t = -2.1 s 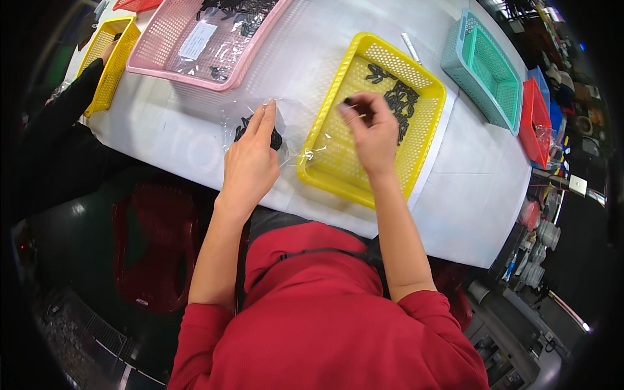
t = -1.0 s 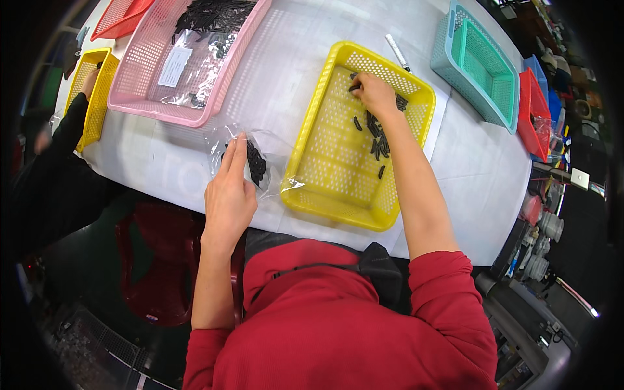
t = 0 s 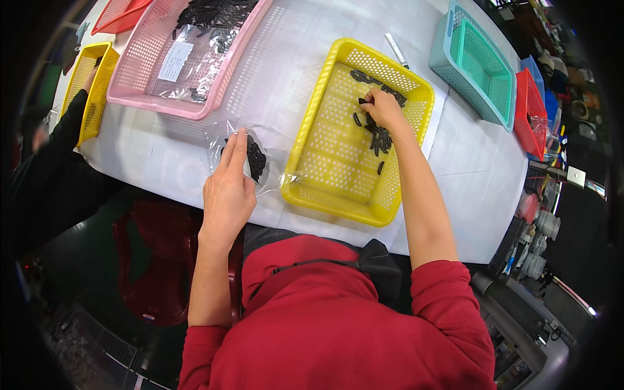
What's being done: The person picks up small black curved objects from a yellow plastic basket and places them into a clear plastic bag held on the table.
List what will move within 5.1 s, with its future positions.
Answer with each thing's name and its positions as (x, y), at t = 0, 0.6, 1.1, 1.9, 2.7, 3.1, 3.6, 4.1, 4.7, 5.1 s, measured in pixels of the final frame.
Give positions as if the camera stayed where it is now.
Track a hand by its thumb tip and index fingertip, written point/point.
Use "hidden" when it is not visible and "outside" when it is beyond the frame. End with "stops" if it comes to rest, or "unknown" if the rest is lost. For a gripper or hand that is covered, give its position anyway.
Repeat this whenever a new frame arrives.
small black curved piece: hidden hidden hidden hidden hidden hidden (360, 98) (358, 96) (287, 147) hidden
right hand: (362, 109)/(368, 101) (351, 122)/(360, 116) (352, 122)/(357, 123) (361, 96)/(357, 82) (342, 98)/(347, 92) (330, 109)/(336, 102) (341, 118)/(349, 115) (358, 102)/(364, 95) (286, 158)/(292, 141) (365, 133)/(384, 121)

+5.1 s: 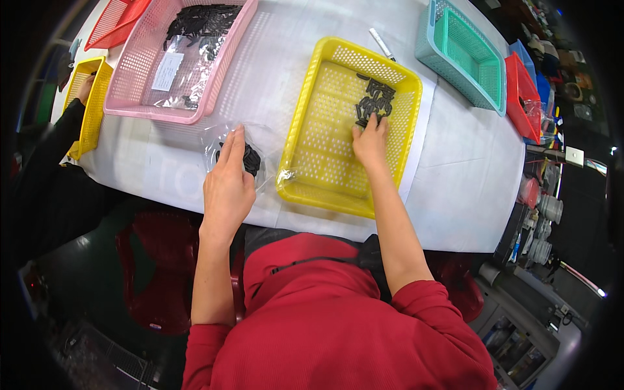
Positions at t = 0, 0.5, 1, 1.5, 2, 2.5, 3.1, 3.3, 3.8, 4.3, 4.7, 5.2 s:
small black curved piece: hidden hidden hidden (347, 117) (261, 159) hidden hidden hidden hidden hidden hidden hidden
small black curved piece: hidden hidden hidden hidden (347, 128) (348, 124) (288, 141) hidden hidden hidden hidden hidden
small black curved piece: hidden hidden hidden hidden hidden hidden hidden hidden hidden (359, 143) (358, 141) (327, 128)
right hand: (356, 129)/(375, 115) (349, 107)/(357, 109) (345, 104)/(354, 105) (351, 120)/(356, 116) (291, 142)/(296, 132) (349, 133)/(356, 127) (291, 150)/(299, 138) (290, 142)/(298, 135) (368, 148)/(376, 145) (364, 149)/(370, 147) (356, 148)/(364, 143) (326, 141)/(332, 134)

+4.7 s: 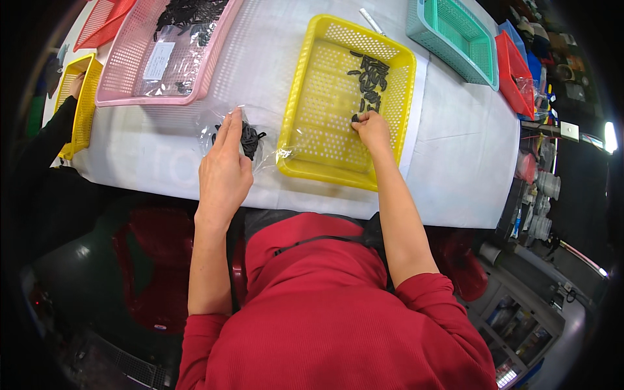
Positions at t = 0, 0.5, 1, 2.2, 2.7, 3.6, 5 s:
small black curved piece: (355, 119) (325, 102) hidden hidden hidden hidden hidden
right hand: (354, 125)/(361, 121) (325, 114)/(330, 107) (371, 124)/(373, 120) (358, 108)/(369, 108) (354, 108)/(360, 104) (347, 109)/(363, 92) (335, 113)/(338, 106)

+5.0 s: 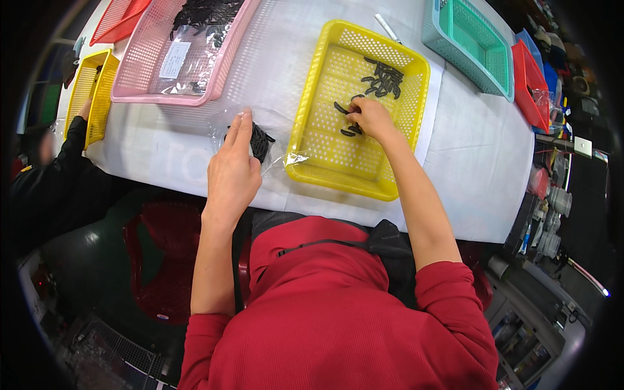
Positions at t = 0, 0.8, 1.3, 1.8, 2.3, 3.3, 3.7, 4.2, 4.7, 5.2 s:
small black curved piece: (355, 110) (276, 138) hidden hidden hidden hidden hidden hidden hidden hidden
right hand: (348, 118)/(351, 112) (278, 143)/(285, 128) (357, 136)/(361, 129) (351, 145)/(354, 136) (282, 139)/(292, 126) (354, 106)/(359, 99) (297, 120)/(300, 108) (369, 92)/(371, 85) (361, 88)/(365, 81) (329, 97)/(333, 85)

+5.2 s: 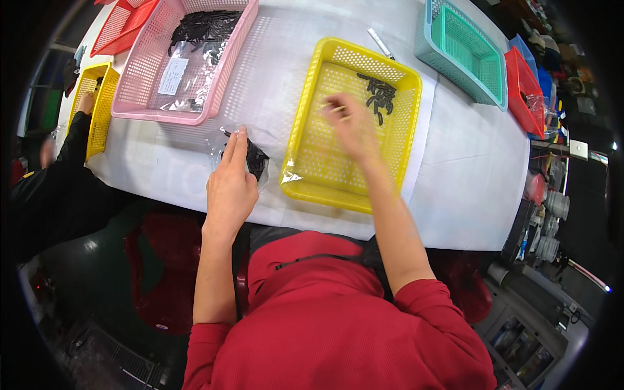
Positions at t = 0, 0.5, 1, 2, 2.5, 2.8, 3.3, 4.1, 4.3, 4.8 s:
small black curved piece: hidden hidden hidden hidden hidden hidden hidden hidden (365, 125) (321, 119)
right hand: (323, 116)/(327, 104) (381, 120)/(387, 120) (375, 112)/(383, 115) (366, 98)/(383, 87) (374, 106)/(376, 101) (364, 113)/(369, 109) (352, 112)/(362, 110) (368, 126)/(377, 126) (362, 130)/(373, 129) (313, 130)/(321, 120)

